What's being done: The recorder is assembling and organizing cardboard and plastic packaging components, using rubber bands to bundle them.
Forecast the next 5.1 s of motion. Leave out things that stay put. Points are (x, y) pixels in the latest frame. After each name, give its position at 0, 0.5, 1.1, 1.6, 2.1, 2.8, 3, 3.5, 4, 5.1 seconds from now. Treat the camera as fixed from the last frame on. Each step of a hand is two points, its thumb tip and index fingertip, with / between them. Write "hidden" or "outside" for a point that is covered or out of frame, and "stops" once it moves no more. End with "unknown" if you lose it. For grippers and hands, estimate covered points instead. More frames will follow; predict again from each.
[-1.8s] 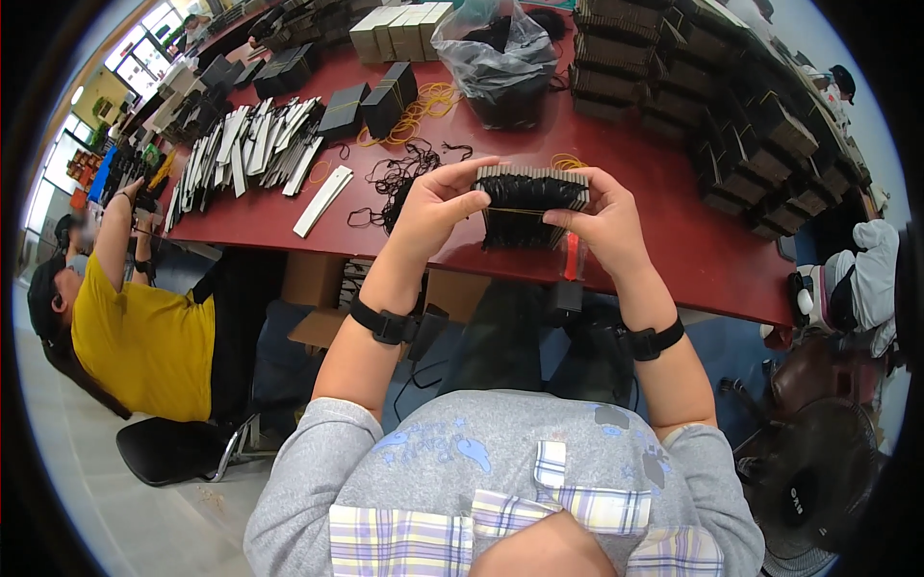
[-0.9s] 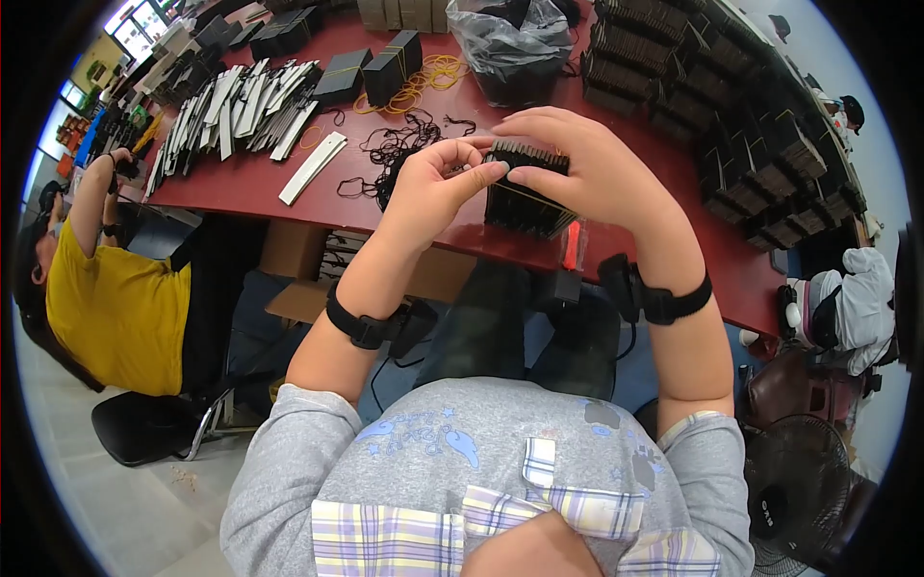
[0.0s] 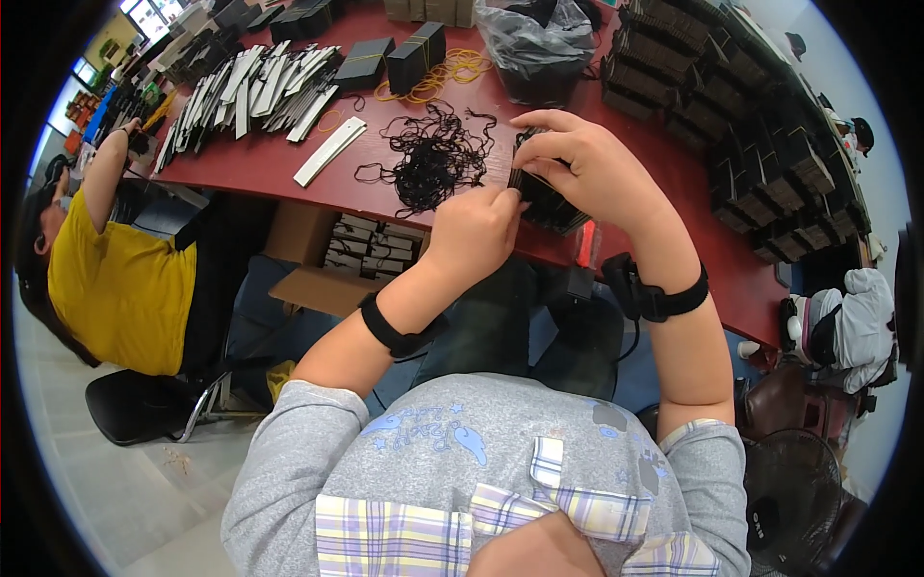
bundle of cardboard tags with black strings: (546, 195) (546, 185) (556, 180) (552, 180) (545, 175) (551, 183) stops
left hand: (518, 205)/(512, 198) (516, 210)/(501, 208) (538, 198)/(543, 163) (530, 215)/(538, 190) (531, 215)/(543, 183) (523, 194)/(529, 163) (515, 214)/(526, 186) (526, 203)/(533, 164) (543, 193)/(545, 152) (540, 186)/(542, 135)
right hand: (533, 166)/(524, 160) (534, 165)/(523, 124) (573, 206)/(573, 176) (550, 223)/(554, 182) (547, 226)/(552, 176) (561, 212)/(565, 174) (556, 227)/(556, 191) (565, 212)/(571, 178) (571, 191)/(570, 167) (611, 156)/(589, 133)

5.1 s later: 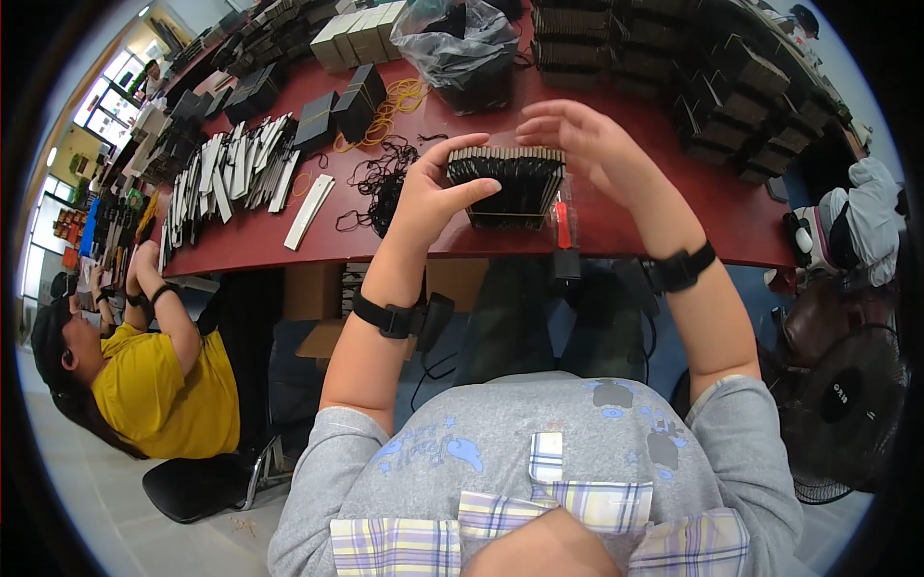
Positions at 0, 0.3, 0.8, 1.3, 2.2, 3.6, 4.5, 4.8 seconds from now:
bundle of cardboard tags with black strings: (507, 183) (506, 184) (504, 181) (504, 180) (539, 152) (523, 170) (503, 190) (507, 184)
left hand: (495, 186)/(484, 138) (493, 192)/(485, 150) (488, 193)/(482, 151) (494, 222)/(490, 192) (522, 217)/(510, 170) (513, 231)/(512, 200) (473, 223)/(471, 160) (501, 196)/(492, 164)
right hand: (549, 135)/(525, 121) (543, 188)/(539, 149) (555, 147)/(532, 130) (535, 226)/(520, 183) (533, 205)/(544, 141) (548, 232)/(540, 171) (539, 229)/(527, 165) (518, 193)/(514, 156)

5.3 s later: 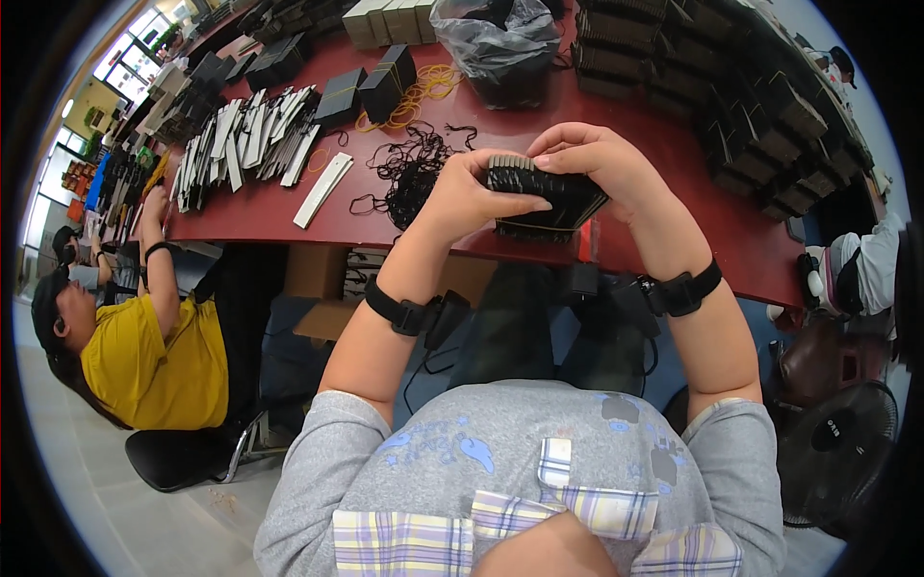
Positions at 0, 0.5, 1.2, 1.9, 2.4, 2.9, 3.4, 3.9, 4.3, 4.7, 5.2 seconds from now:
bundle of cardboard tags with black strings: (544, 198) (539, 197) (539, 194) (535, 195) (560, 201) (577, 185) (807, 48) (789, 61) (793, 78) (796, 77) (788, 70)
left hand: (538, 210)/(533, 171) (496, 142)/(516, 150) (500, 187)/(503, 153) (513, 227)/(510, 198) (444, 128)/(555, 133) (529, 131)/(566, 124) (541, 209)/(533, 208) stops
right hand: (544, 160)/(530, 154) (536, 157)/(520, 151) (579, 201)/(573, 157) (546, 229)/(549, 185) (591, 215)/(597, 157) (567, 233)/(592, 154) (794, 47)/(810, 43) (779, 64)/(793, 64) unknown

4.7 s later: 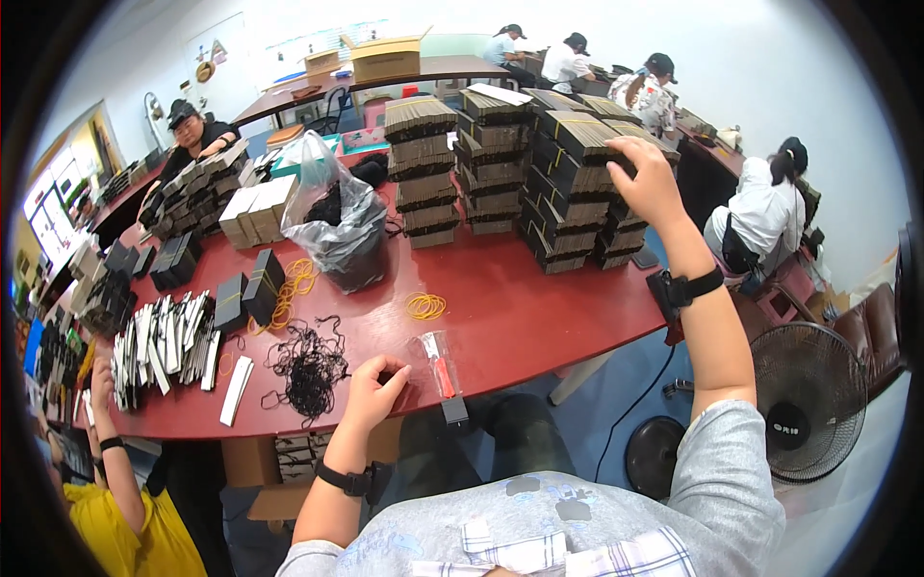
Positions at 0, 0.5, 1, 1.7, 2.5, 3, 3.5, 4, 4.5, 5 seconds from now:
bundle of cardboard tags with black strings: (585, 138) (578, 136) (573, 137) (582, 159) stops
stack of beige cardboard tags: (282, 208) (282, 208) (282, 208) (282, 208) (288, 193) (283, 190) (271, 197) (388, 296) (411, 307) (423, 325)
stack of beige cardboard tags: (264, 212) (264, 212) (264, 212) (264, 212) (270, 196) (264, 198) (244, 218) (368, 318) (376, 292) (367, 316)
single yellow rubber band: hidden hidden hidden hidden hidden hidden (263, 198) (385, 303) (406, 300) (419, 340)
right hand: (615, 162)/(611, 142) (601, 149)/(600, 133) (604, 161)/(602, 141) (561, 320)/(559, 312) (566, 329)/(563, 321) (567, 329)/(565, 321) (558, 323)/(556, 315) (553, 322)/(551, 315) (484, 324)/(474, 301) (455, 321)/(438, 316)

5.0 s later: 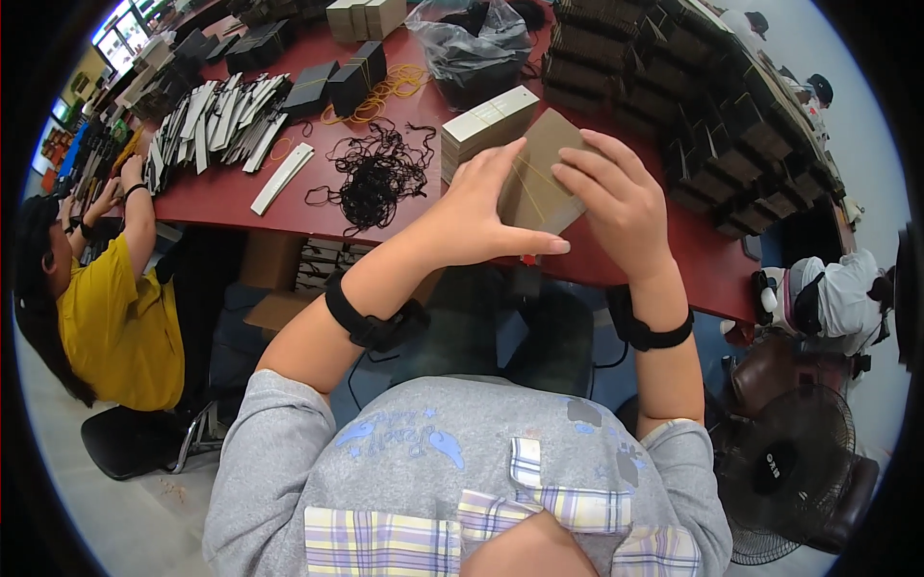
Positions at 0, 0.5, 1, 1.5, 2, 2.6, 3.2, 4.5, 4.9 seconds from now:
stack of beige cardboard tags: (546, 173) (556, 187) (559, 189) (557, 204) (568, 242) (550, 257) (511, 202) (588, 185) (598, 217)
single yellow rubber band: (531, 188) (544, 186) (545, 200) (546, 210) (575, 214) hidden hidden hidden (563, 161)
left hand: (546, 242)/(521, 142) (563, 224)/(518, 144) (559, 232)/(513, 148) (560, 250)/(521, 168) (550, 286)/(547, 188) (521, 282)/(566, 232) (478, 190)/(539, 199) (553, 174)/(600, 220) (518, 214)/(526, 208)
right hand: (582, 188)/(568, 172) (589, 219)/(592, 197) (573, 223)/(579, 224) (574, 232)/(586, 238) (627, 225)/(641, 220) (588, 188)/(597, 183) (597, 154)/(598, 154) (665, 235)/(611, 160) (610, 254)/(607, 167)

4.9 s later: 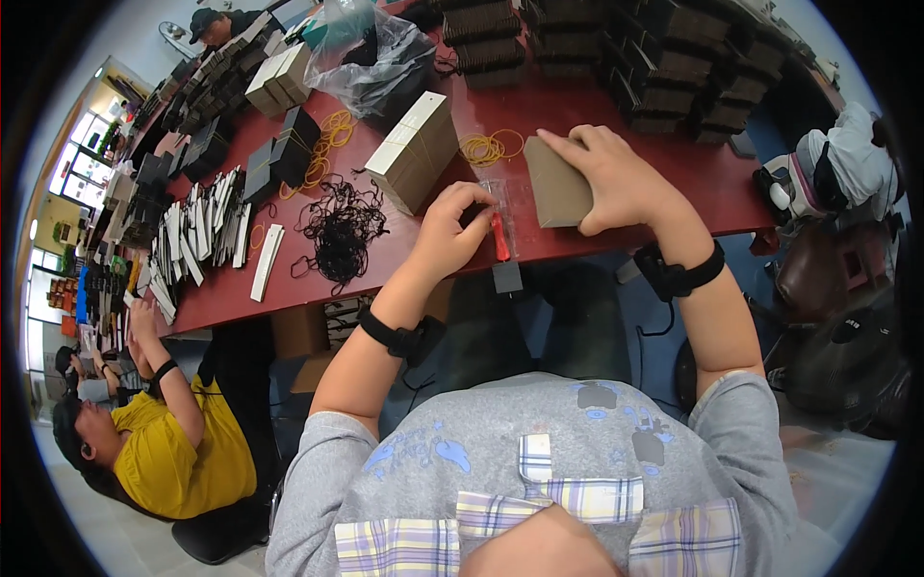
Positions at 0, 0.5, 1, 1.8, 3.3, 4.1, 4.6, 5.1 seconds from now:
stack of beige cardboard tags: (560, 182) (488, 202) (497, 208) (505, 196) (515, 211) stops
stack of beige cardboard tags: (414, 153) (414, 153) (414, 153) (414, 153) (414, 153) (446, 127) (514, 164) (433, 180)
small bunch of yellow rubber bands: (484, 149) (484, 149) (484, 149) (484, 149) (440, 60) (338, 138) stops
single yellow rubber band: (507, 143) (507, 143) (507, 143) (507, 143) (442, 62) hidden hidden hidden
left hand: (482, 211)/(487, 202) (452, 205)/(455, 179) (525, 245)/(500, 168) (527, 242)/(496, 162) unknown
right hand: (588, 214)/(546, 129) (521, 235)/(471, 162) (526, 246)/(501, 171) (520, 202)/(518, 156) (448, 51)/(449, 49) (482, 116)/(465, 88) (557, 161)/(537, 108) (464, 195)/(470, 155)

